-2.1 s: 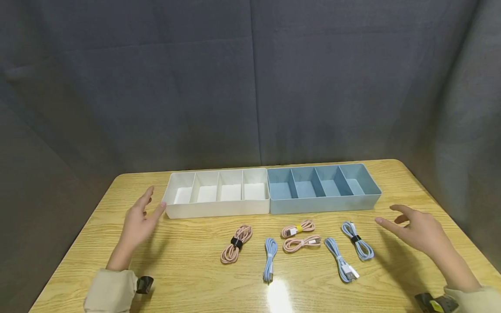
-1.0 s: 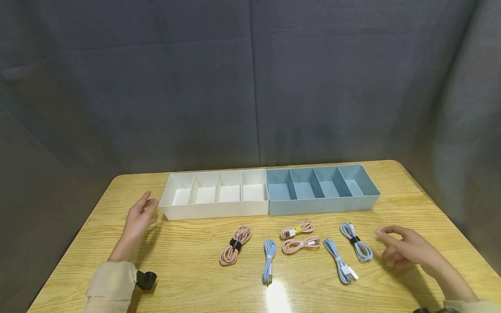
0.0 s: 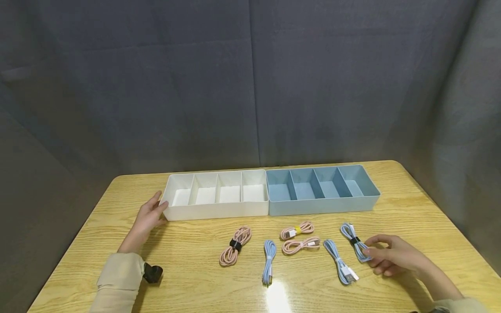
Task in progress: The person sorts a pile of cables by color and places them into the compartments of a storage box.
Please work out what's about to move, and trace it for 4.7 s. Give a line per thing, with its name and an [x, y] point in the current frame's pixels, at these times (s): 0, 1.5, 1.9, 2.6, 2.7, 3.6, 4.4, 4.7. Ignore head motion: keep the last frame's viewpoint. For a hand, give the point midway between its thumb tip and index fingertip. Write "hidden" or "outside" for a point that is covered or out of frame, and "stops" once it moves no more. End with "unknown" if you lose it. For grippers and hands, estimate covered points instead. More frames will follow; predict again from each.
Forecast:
blue cable with black strap: [355, 242] [354, 227] [352, 221] [346, 210] [344, 208] [327, 193] [316, 184] [309, 181]
right hand: [358, 242] [355, 235] [353, 230] [347, 219] [346, 218] [330, 202] [318, 193] [313, 188]

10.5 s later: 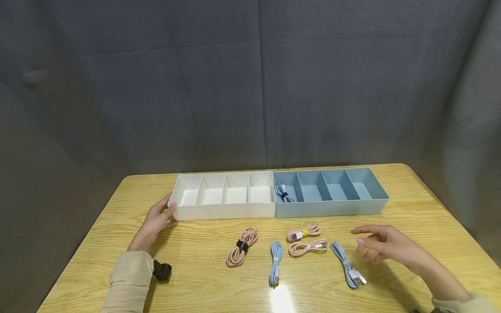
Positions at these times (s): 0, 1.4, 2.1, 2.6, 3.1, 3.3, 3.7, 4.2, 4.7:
blue cable with white plugs: [348, 265] [346, 265] [347, 264] [346, 263] [346, 257] [346, 254] [344, 247] [341, 237] [339, 225]
right hand: [351, 231] [334, 251] [336, 253] [338, 251] [339, 245] [339, 243] [337, 235] [334, 226] [333, 215]

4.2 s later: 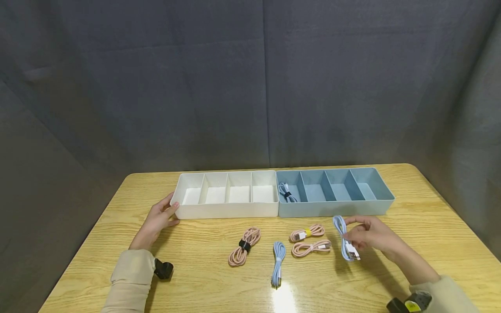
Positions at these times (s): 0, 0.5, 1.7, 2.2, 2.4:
blue cable with white plugs: [345, 238] [343, 227] [334, 193] [329, 184] [328, 182]
right hand: [338, 226] [336, 216] [328, 187] [325, 178] [324, 177]

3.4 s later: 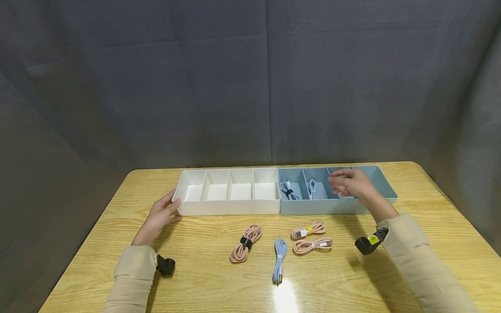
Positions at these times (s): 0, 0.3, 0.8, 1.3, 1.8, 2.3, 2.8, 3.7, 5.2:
right hand: [326, 175] [326, 178] [325, 185] [320, 191] [310, 199] [299, 210] [289, 220] [279, 238] [285, 253]

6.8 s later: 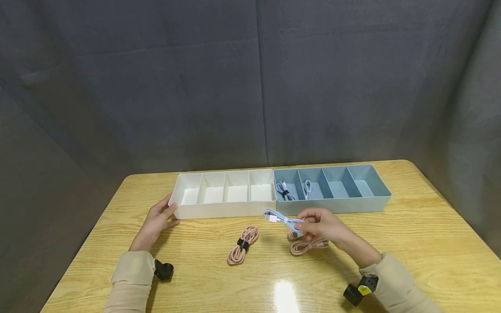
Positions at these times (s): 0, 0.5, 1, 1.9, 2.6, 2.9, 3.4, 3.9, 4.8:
blue cable with white tie: [285, 221] [293, 204] [303, 191] [333, 177] [339, 182] [340, 188] stops
right hand: [294, 222] [299, 210] [308, 200] [333, 187] [343, 185] [342, 187] [335, 197] [330, 204] [316, 221]

